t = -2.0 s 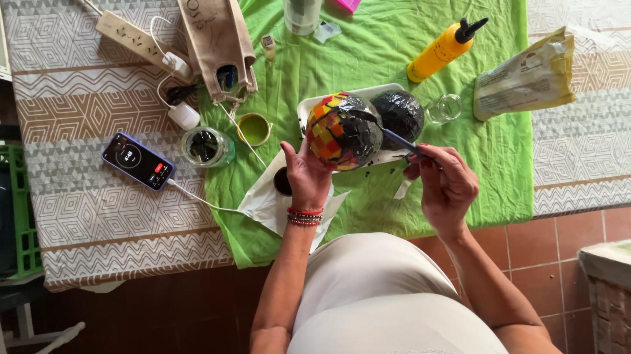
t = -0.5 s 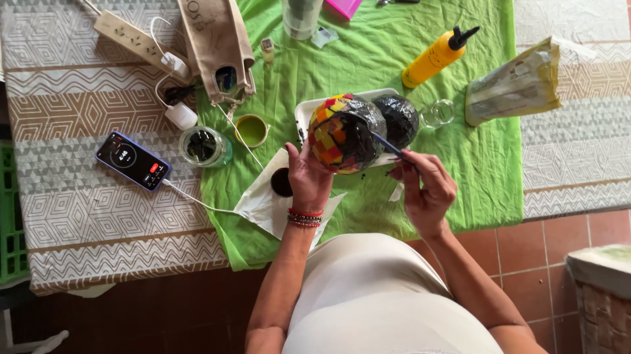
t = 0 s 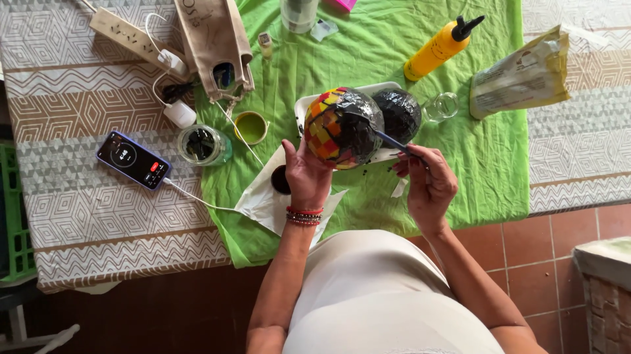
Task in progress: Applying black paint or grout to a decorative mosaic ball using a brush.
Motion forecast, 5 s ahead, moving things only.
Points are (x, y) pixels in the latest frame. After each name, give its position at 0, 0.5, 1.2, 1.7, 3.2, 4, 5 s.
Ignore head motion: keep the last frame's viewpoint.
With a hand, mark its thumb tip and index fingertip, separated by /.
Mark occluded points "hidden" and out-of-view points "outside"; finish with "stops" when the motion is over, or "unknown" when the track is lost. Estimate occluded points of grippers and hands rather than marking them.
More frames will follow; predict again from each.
blue-handled spoon: (388, 141) (381, 141) (398, 140) (387, 148) (371, 151) (370, 150) (376, 151)
left hand: (282, 141)/(316, 120) (283, 140)/(319, 123) (290, 142)/(318, 120) stops
right hand: (412, 158)/(407, 147) (403, 156)/(401, 147) (409, 161)/(411, 152) (395, 170)/(395, 166) (387, 180)/(378, 175) (386, 176)/(380, 172) (391, 177)/(389, 171)

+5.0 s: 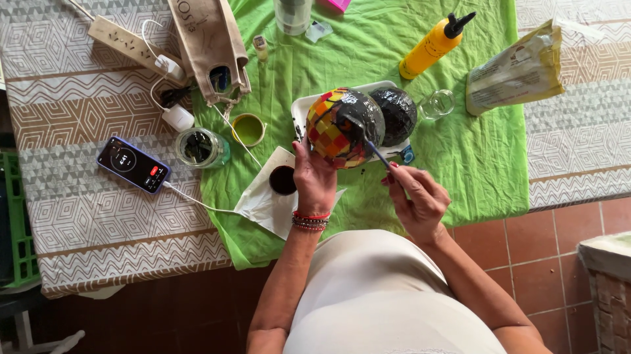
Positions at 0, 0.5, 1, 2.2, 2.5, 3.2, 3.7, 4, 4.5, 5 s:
blue-handled spoon: (374, 149) (381, 148) (367, 154) (364, 156) (382, 139) (372, 142) (358, 157) (401, 138) (381, 154) (359, 169)
left hand: (293, 140)/(311, 117) (292, 141)/(313, 116) (292, 140)/(314, 118) (292, 138)/(315, 119) (292, 139)/(317, 119) (298, 139)/(312, 114) (299, 141)/(311, 117) (293, 140)/(316, 117) (294, 138)/(322, 122) (291, 135)/(323, 123)
right hand: (389, 175)/(387, 169) (395, 172)/(393, 166) (384, 182)/(381, 178) (383, 182)/(380, 175) (402, 155)/(401, 144) (384, 164)/(381, 157) (378, 183)/(372, 180) (412, 163)/(410, 156) (388, 187)/(386, 182) (375, 200)/(370, 196)

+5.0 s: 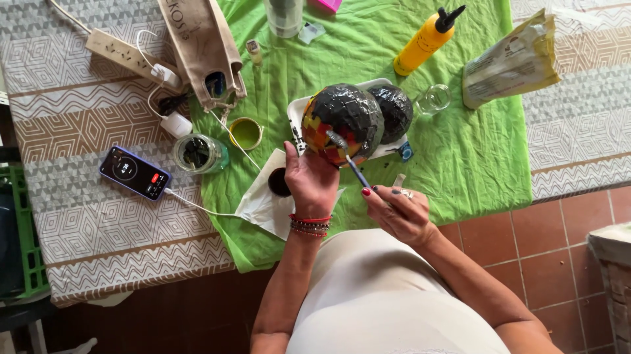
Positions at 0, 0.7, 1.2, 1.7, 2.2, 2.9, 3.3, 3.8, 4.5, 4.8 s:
colorful mosaic ball partly coated in black: (343, 125) (343, 127) (340, 127) (342, 130) (336, 127) (337, 130) (331, 129) stops
blue-handled spoon: (354, 168) (385, 139) (363, 161) (378, 122) (378, 141) (375, 134) (377, 144) (374, 148) (381, 116) (377, 135)
left hand: (286, 138)/(317, 124) (288, 135)/(318, 120) (279, 136)/(317, 121) (279, 138)/(319, 124) (273, 135)/(316, 120) (276, 137)/(318, 122) (271, 135)/(315, 121) (269, 136)/(313, 122) (270, 140)/(312, 124) (266, 143)/(309, 126)
right hand: (371, 198)/(365, 195) (404, 158)/(404, 148) (382, 179)/(380, 173) (405, 131)/(400, 123) (410, 151)/(402, 145) (404, 143)/(398, 135) (409, 152)/(402, 146) (398, 156)/(394, 148) (403, 135)/(403, 121) (402, 145)/(398, 137)

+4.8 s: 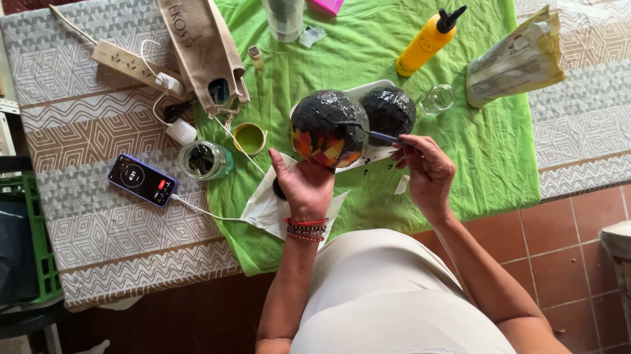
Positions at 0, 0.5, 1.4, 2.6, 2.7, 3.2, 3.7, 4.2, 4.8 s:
blue-handled spoon: (379, 136) (377, 121) (378, 143) (391, 128) (393, 126) (381, 136) (398, 118) (397, 124) (398, 127)
right hand: (404, 145)/(400, 137) (402, 132)/(398, 123) (407, 148)/(402, 142) (417, 141)/(416, 130) (421, 139)/(419, 128) (409, 148)/(408, 135) (425, 132)/(423, 120) (422, 135)/(418, 126) (424, 140)/(421, 131)

